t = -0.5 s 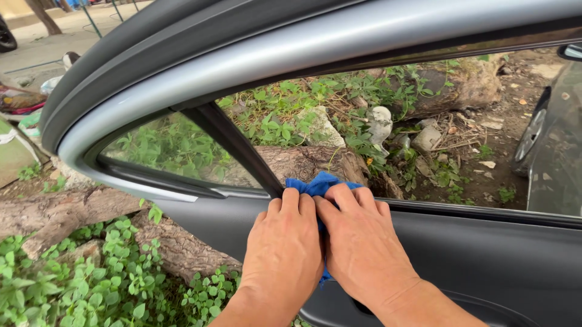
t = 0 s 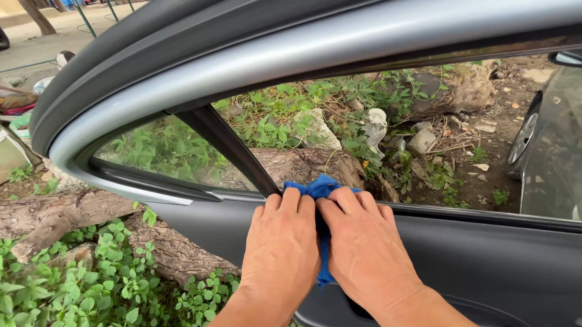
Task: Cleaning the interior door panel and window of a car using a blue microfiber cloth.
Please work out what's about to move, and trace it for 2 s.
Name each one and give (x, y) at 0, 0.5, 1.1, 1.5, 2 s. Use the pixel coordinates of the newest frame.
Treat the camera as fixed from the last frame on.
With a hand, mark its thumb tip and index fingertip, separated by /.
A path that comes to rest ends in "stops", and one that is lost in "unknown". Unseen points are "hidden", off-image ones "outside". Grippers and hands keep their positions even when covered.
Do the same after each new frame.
blue microfiber cloth: (321, 189) (368, 194) (469, 203) (569, 208) outside
left hand: (306, 234)/(307, 215) (357, 236)/(359, 215) (464, 243)/(458, 228) (563, 246)/(555, 231) outside
right hand: (332, 240)/(316, 201) (387, 241)/(368, 204) (497, 243)/(471, 215) outside/(572, 220) outside

